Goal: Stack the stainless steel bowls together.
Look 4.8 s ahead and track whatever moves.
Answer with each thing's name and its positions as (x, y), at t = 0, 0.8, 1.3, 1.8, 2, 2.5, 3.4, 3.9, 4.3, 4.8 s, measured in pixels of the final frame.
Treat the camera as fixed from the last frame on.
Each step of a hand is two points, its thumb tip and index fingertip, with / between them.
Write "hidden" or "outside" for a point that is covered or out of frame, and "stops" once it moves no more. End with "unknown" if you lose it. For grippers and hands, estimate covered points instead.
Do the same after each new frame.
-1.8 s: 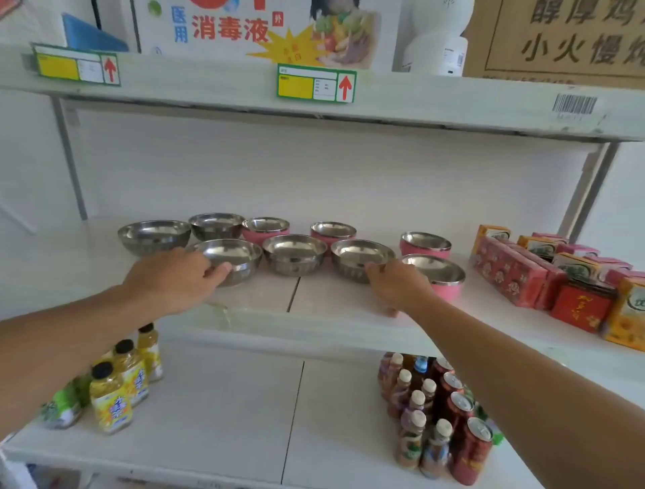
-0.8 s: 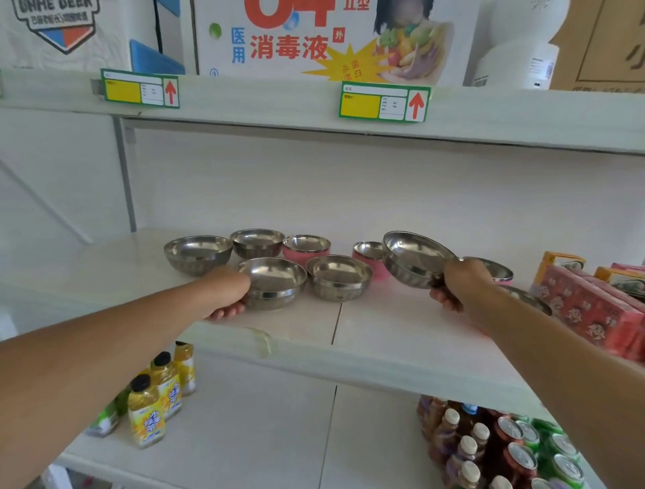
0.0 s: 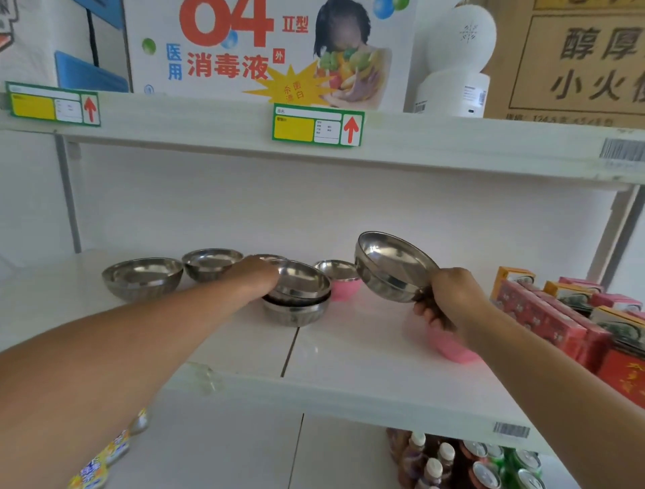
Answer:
stainless steel bowl: (297, 283) (339, 313) (335, 319) stops
stainless steel bowl: (296, 311) (335, 339) stops
stainless steel bowl: (395, 267) (370, 266) (338, 298) stops
left hand: (268, 269)/(267, 273) (308, 279)/(302, 306) (231, 292)/(221, 323) (222, 331)/(205, 340) (203, 358)/(190, 343) (75, 476)/(39, 456) (3, 387)/(14, 380) (85, 296)/(63, 321) (107, 258)/(81, 298) (114, 277)/(113, 295)
right hand: (433, 286)/(413, 299) (406, 280)/(392, 295) (378, 292)/(380, 313) (388, 359)/(400, 367) (353, 383)/(353, 366) (249, 441)/(254, 377) (151, 359)/(178, 346) (205, 283)/(211, 302) (233, 265)/(249, 285) (233, 257)/(237, 276)

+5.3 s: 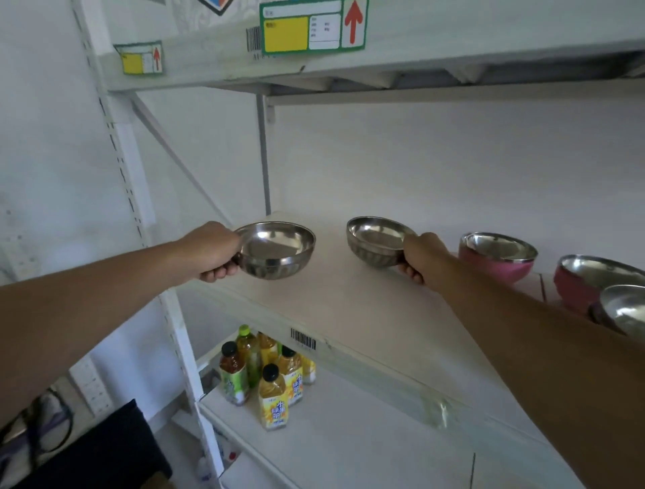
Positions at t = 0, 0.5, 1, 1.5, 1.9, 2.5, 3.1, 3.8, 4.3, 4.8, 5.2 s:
stainless steel bowl: (273, 249) (242, 284) (282, 394) (429, 465) outside outside outside (418, 264) stops
stainless steel bowl: (380, 241) (375, 256) (457, 384) outside outside outside outside (616, 287) (418, 238) stops
left hand: (235, 247)/(237, 265) (194, 282)/(201, 307) (224, 391)/(224, 432) (343, 474)/outside outside (639, 275)/(624, 291) (591, 298)/(602, 291) (450, 286)/(434, 315) (625, 434)/(526, 338) (553, 397)/(493, 327) (415, 340)/(389, 293)
right hand: (414, 250)/(401, 260) (417, 261)/(403, 281) (542, 402)/(523, 452) outside unknown

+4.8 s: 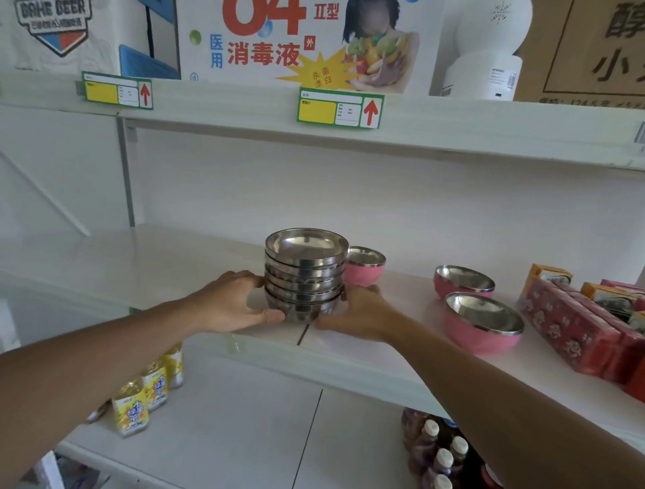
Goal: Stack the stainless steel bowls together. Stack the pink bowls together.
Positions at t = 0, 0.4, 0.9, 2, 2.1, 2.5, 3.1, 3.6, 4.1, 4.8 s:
pink bowl with steel lining: (363, 265) (363, 265) (363, 265) (363, 265) (363, 265) (363, 265) (363, 265) (363, 265) (364, 264) (467, 254)
pink bowl with steel lining: (483, 323) (483, 323) (483, 323) (483, 323) (483, 323) (483, 323) (479, 323) (514, 277) (522, 257) (543, 250)
left hand: (288, 313)/(279, 287) (218, 296)/(216, 274) (212, 316)/(196, 290) (490, 401)/(454, 415) (481, 406)/(447, 414) (425, 356)/(402, 368) (374, 284)/(354, 306) (375, 242)/(357, 268) (345, 259)/(343, 276) (437, 249)/(443, 256)
right hand: (313, 320)/(320, 309) (242, 303)/(260, 288) (297, 324)/(315, 297) (579, 435)/(564, 423) (582, 432)/(568, 419) (554, 347)/(553, 362) (507, 312)/(505, 333) (547, 286)/(535, 304) (560, 274)/(541, 284) (582, 272)/(557, 283)

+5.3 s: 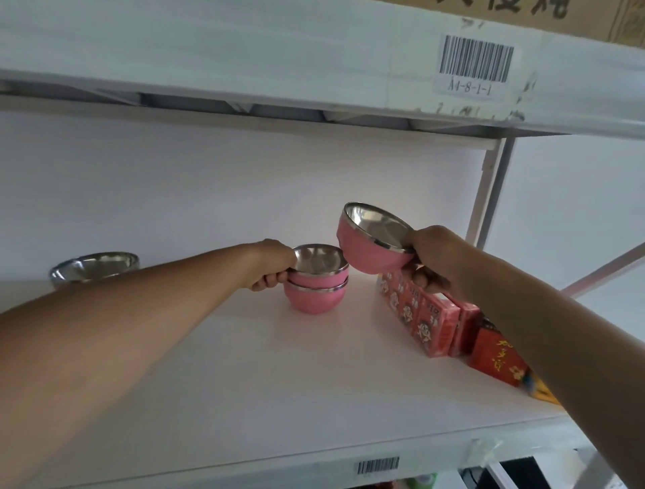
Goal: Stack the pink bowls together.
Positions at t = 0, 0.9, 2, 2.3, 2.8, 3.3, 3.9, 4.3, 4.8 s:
pink bowl with steel lining: (95, 269) (95, 269) (95, 269) (104, 278) (148, 277) (170, 279) (305, 229) (311, 243) (313, 240)
pink bowl with steel lining: (319, 265) (309, 275) stops
pink bowl with steel lining: (376, 239) (305, 258) (309, 275) stops
left hand: (286, 269)/(286, 271) (179, 276)/(181, 299) (96, 264)/(50, 290) (88, 261)/(46, 298) (99, 291)/(117, 293) (110, 287)/(134, 289) (273, 216)/(280, 229) (277, 230)/(282, 244) (258, 246)/(238, 257)
right hand: (414, 250)/(398, 267) (344, 255)/(343, 260) (171, 307)/(175, 301) (193, 340)/(191, 321) (208, 348)/(196, 336) (266, 383)/(270, 354) (350, 393)/(347, 356) (333, 358)/(335, 334) (311, 358)/(312, 331)

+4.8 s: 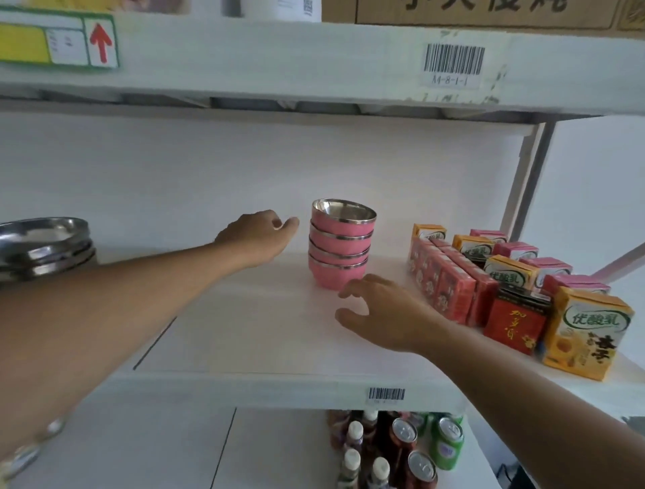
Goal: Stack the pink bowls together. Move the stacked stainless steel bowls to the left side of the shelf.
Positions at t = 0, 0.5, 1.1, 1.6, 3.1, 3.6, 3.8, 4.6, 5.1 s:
stainless steel bowl: (48, 267) (48, 267) (48, 267) (48, 267) outside outside outside outside outside
stainless steel bowl: (55, 308) (55, 308) (55, 308) (55, 308) outside outside outside outside outside
stainless steel bowl: (42, 258) (42, 258) (42, 258) (42, 258) outside outside outside outside outside
stainless steel bowl: (40, 249) (40, 249) (40, 249) (40, 249) outside outside outside outside outside
stainless steel bowl: (36, 235) (36, 235) (36, 235) (36, 235) outside outside outside outside outside
left hand: (297, 219)/(282, 230) (251, 359)/(225, 330) (8, 464)/outside outside outside outside outside outside outside
right hand: (336, 309)/(339, 292) (303, 361)/(294, 335) (159, 409)/(163, 368) (43, 383)/(92, 329) outside outside outside outside outside

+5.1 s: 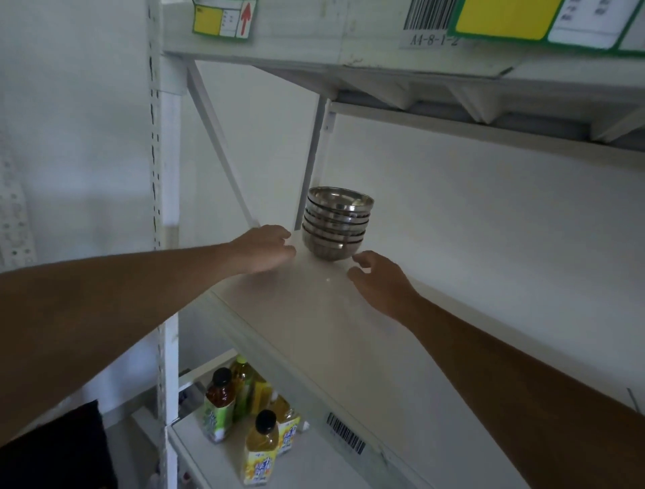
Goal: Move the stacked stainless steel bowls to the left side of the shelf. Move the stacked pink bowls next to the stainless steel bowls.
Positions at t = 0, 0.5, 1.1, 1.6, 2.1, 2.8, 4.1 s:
left hand: (290, 253)/(285, 235) (294, 315)/(285, 279) outside unknown
right hand: (350, 270)/(353, 258) (366, 326)/(371, 300) outside unknown

